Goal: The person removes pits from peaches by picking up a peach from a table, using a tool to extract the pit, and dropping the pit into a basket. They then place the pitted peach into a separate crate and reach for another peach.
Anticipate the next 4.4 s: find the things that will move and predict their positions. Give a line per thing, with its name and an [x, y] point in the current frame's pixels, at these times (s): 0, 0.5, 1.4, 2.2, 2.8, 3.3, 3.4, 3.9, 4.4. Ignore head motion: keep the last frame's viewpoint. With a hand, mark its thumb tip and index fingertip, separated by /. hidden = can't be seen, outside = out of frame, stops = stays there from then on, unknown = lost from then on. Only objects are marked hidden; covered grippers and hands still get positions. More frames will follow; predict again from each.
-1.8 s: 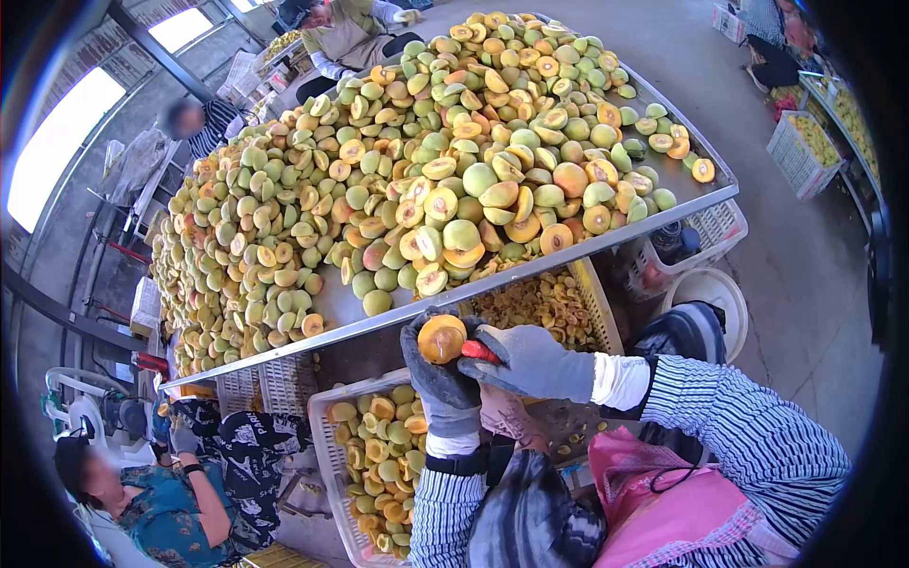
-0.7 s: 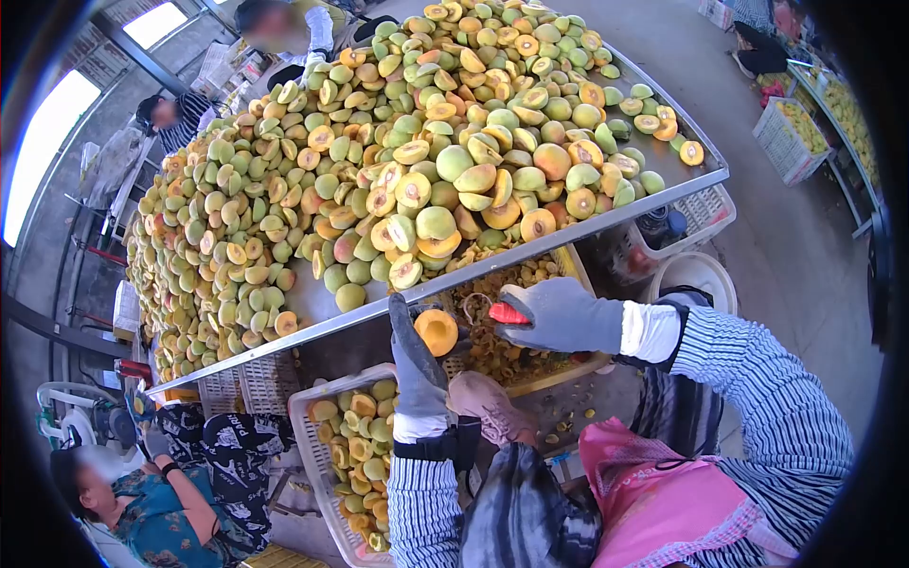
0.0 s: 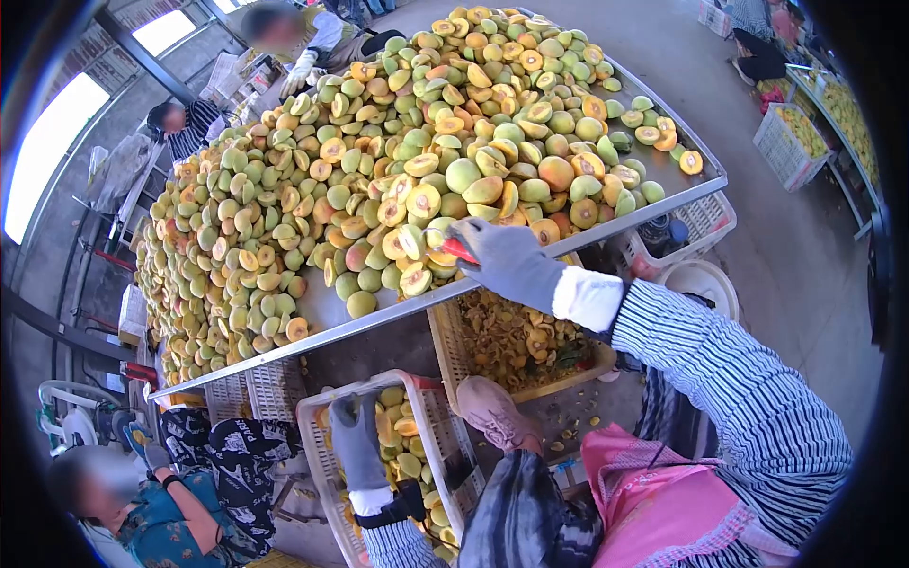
red-handled pitting tool: [457, 248] [455, 287] [455, 373] [489, 363] [478, 355] [478, 341] [478, 344] [451, 258] [442, 287]
peach half: [442, 233] [421, 295] [427, 361] [464, 344] [452, 347] [451, 357] [452, 357] hidden hidden
peach half: [442, 254] [442, 254] [442, 254] [442, 254] [442, 254] [442, 254] [442, 254] [438, 261] [407, 304]
left hand: [369, 399]/[355, 396] [422, 314]/[400, 288] [438, 351]/[416, 338] [443, 300]/[467, 325] [411, 332]/[445, 327] [429, 351]/[424, 331] [433, 350]/[429, 332] [372, 419]/[372, 419] [389, 296]/[406, 273]
right hand: [459, 265]/[460, 228] [441, 288]/[436, 293] [448, 392]/[448, 371] [486, 369]/[483, 384] [478, 375]/[469, 343] [487, 351]/[486, 329] [487, 353]/[485, 333] [461, 276]/[454, 240] [430, 315]/[437, 286]

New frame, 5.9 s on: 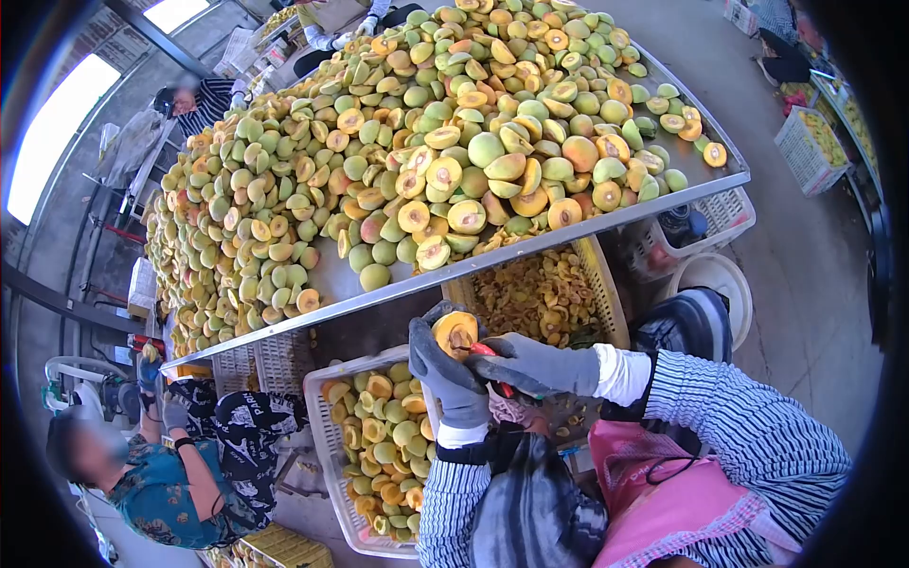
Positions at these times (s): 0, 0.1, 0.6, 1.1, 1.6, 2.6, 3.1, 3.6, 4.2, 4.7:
red-handled pitting tool: [483, 351] [487, 351] [528, 352] [508, 309] [550, 257] [495, 321] [520, 358] [513, 305] [510, 185] [496, 296]
peach half: [454, 334] [458, 336] [478, 306] [480, 322] [406, 374] hidden hidden hidden hidden hidden
peach half: [506, 166] [506, 166] [506, 166] [506, 166] [506, 166] [466, 307] [483, 319] [470, 313] hidden hidden
peach half: hidden hidden hidden hidden hidden [520, 179] [520, 179] [520, 179] [523, 170] [445, 303]
left hand: [408, 331]/[440, 312] [419, 327]/[446, 312] [438, 291]/[456, 276] [458, 317]/[457, 297] [389, 368]/[390, 354] [428, 296]/[448, 279] [464, 301]/[478, 298] [431, 299]/[465, 290] [362, 380]/[354, 368] [467, 303]/[431, 281]
right hand: [474, 377]/[470, 377] [485, 375]/[475, 379] [515, 332]/[527, 370] [511, 323]/[522, 301] [543, 271]/[553, 244] [487, 343]/[507, 320] [503, 336]/[515, 375] [502, 329]/[515, 307] [521, 199]/[521, 175] [484, 324]/[499, 294]

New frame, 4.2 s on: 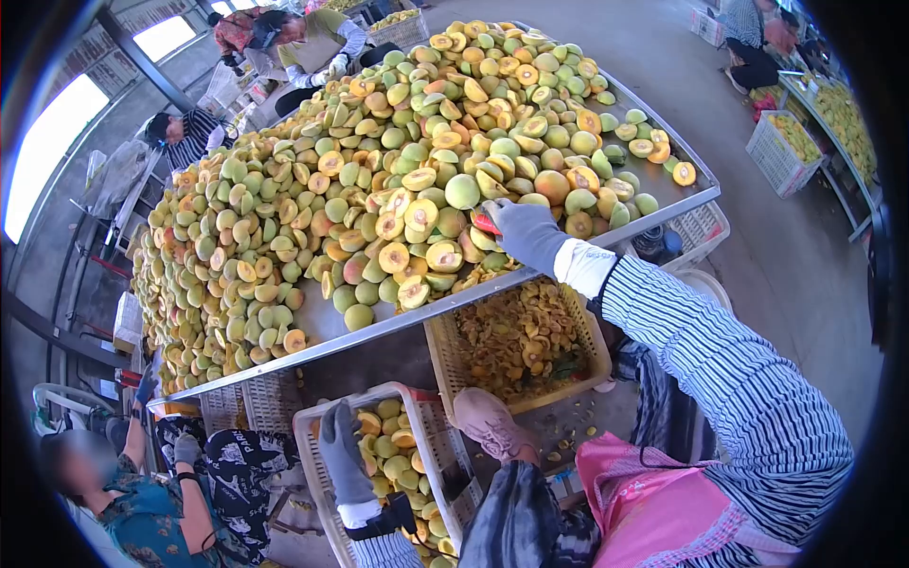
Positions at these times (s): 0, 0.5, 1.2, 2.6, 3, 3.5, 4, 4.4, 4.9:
red-handled pitting tool: [484, 223] [474, 331] [471, 377] [474, 346] [466, 351] [474, 230] [481, 333] [470, 374] [476, 384]
peach half: [496, 209] [427, 340] [440, 363] [444, 361] [444, 376] hidden hidden hidden hidden
peach half: [484, 239] [484, 239] [484, 239] [484, 239] [484, 239] [463, 294] [440, 350] [439, 365] [440, 370]
left hand: [351, 416]/[343, 405] [448, 339]/[412, 319] [410, 356]/[428, 343] [411, 361]/[424, 339] [421, 371]/[429, 355] [325, 424]/[324, 418] [413, 343]/[431, 325] [434, 357]/[408, 336] [449, 357]/[431, 345]
right hand: [496, 236]/[494, 212] [464, 357]/[477, 328] [462, 399]/[480, 407] [479, 355]/[482, 332] [482, 357]/[485, 340] [477, 248]/[483, 222] [470, 361]/[483, 337] [467, 396]/[480, 377] [464, 400]/[472, 411]

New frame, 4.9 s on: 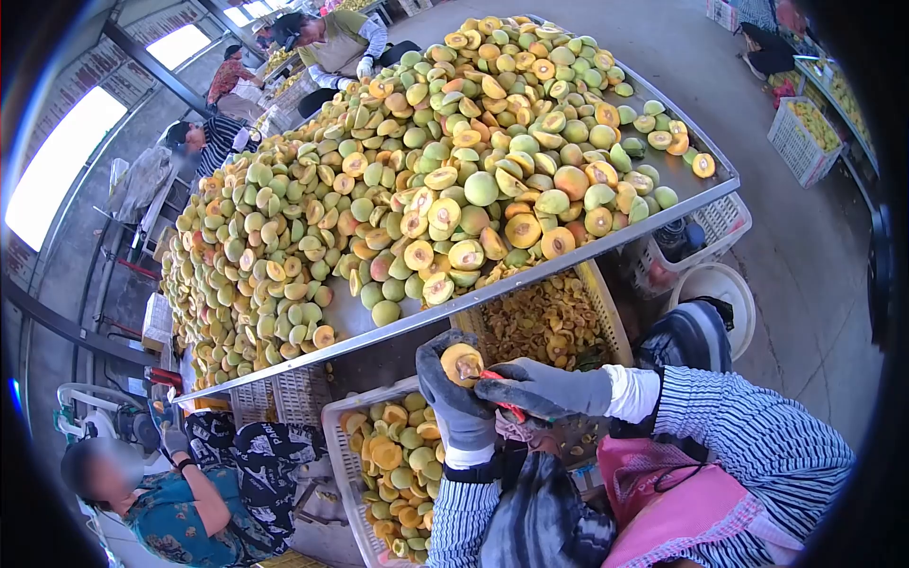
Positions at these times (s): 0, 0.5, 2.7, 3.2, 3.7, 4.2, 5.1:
red-handled pitting tool: [494, 378] [510, 398] [544, 228] [516, 258] [496, 342] [492, 363] [539, 390]
peach half: [462, 364] [469, 365] [400, 418] hidden hidden hidden hidden
peach half: [552, 202] [552, 202] [554, 202] [479, 284] [459, 336] [461, 352] [489, 352]
left hand: [468, 352]/[451, 340] [473, 352]/[466, 346] [400, 407]/[393, 401] [444, 293]/[441, 270] [465, 324]/[449, 307] [419, 339]/[444, 323] [461, 325]/[500, 328]
right hand: [482, 392]/[491, 404] [502, 371]/[489, 404] [555, 245]/[551, 218] [498, 270]/[495, 269] [489, 366]/[505, 339] [487, 380]/[492, 369] [519, 375]/[514, 400]

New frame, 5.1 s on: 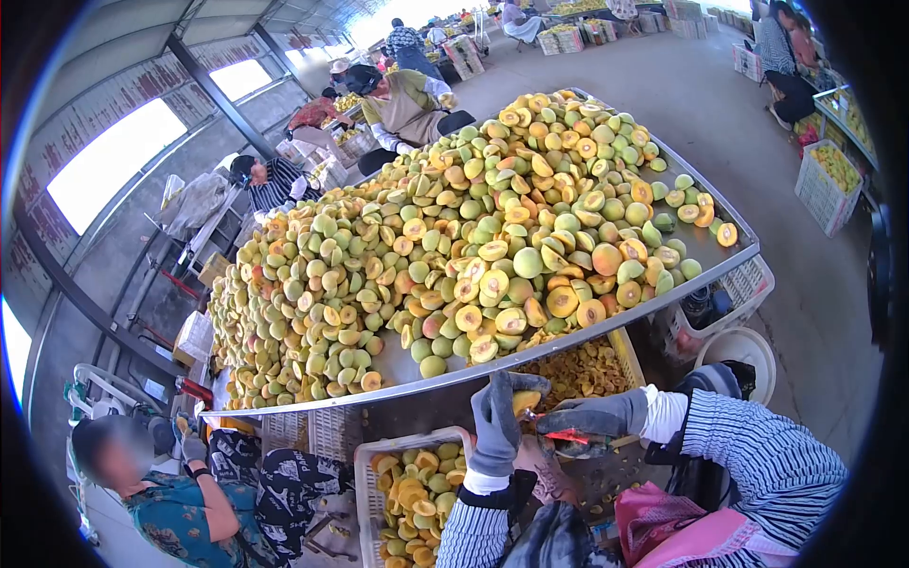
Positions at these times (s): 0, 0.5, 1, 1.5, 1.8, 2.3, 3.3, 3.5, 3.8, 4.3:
red-handled pitting tool: [564, 436] [534, 415] [539, 401] [574, 354] [551, 255] [519, 373] [516, 420] [538, 437] [534, 411] [530, 401]
peach half: [524, 402] [510, 409] [510, 413] [467, 431] hidden hidden hidden hidden hidden hidden
peach half: hidden hidden hidden hidden hidden [489, 379] [493, 403] [502, 410] [512, 405] [503, 412]
left hand: [504, 375]/[535, 381] [506, 387]/[494, 367] [485, 399]/[508, 395] [449, 415]/[448, 404] [412, 426]/[401, 417] [459, 380]/[482, 360] [482, 386]/[490, 384] [509, 394]/[499, 383] [500, 378]/[513, 379] [469, 405]/[487, 389]
right hand: [547, 422]/[542, 444] [537, 431]/[547, 405] [545, 415]/[549, 391] [574, 366]/[581, 342] [553, 272]/[557, 243] [509, 395]/[511, 364] [508, 431]/[518, 452] [524, 424]/[526, 457] [533, 428]/[544, 406] [535, 414]/[541, 391]

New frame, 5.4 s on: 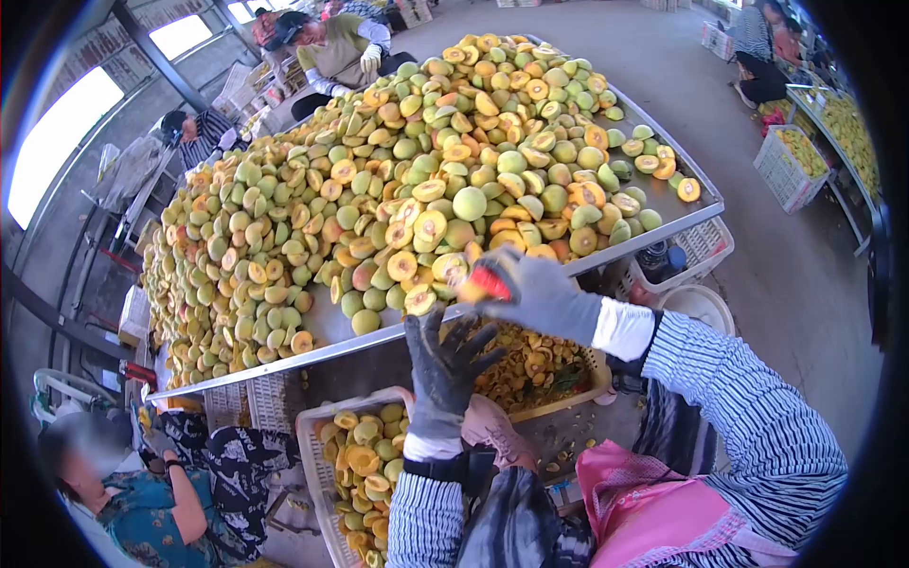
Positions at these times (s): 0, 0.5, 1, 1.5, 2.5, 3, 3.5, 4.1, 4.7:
red-handled pitting tool: [487, 281] [465, 373] [455, 378] [491, 410] [507, 322] [496, 234] [463, 300] [475, 382] [477, 380]
peach half: [474, 287] [431, 365] [417, 369] [445, 381] [453, 385] [413, 418] [376, 448] [376, 448] hidden
peach half: [506, 246] [506, 246] [506, 246] [506, 246] [506, 246] [479, 298] [451, 348] [445, 375] [444, 366]
left hand: [419, 324]/[454, 309] [430, 356]/[430, 339] [426, 363]/[409, 343] [431, 351]/[452, 359] [453, 378]/[437, 358] [381, 394]/[385, 391] [426, 335]/[456, 330] [446, 363]/[438, 353] [452, 361]/[428, 346]
right hand: [485, 309]/[490, 266] [461, 395]/[475, 368] [445, 399]/[460, 410] [481, 410]/[473, 423] [511, 333]/[521, 316] [509, 260]/[507, 228] [455, 338]/[457, 298] [468, 402]/[478, 373] [465, 396]/[462, 383]

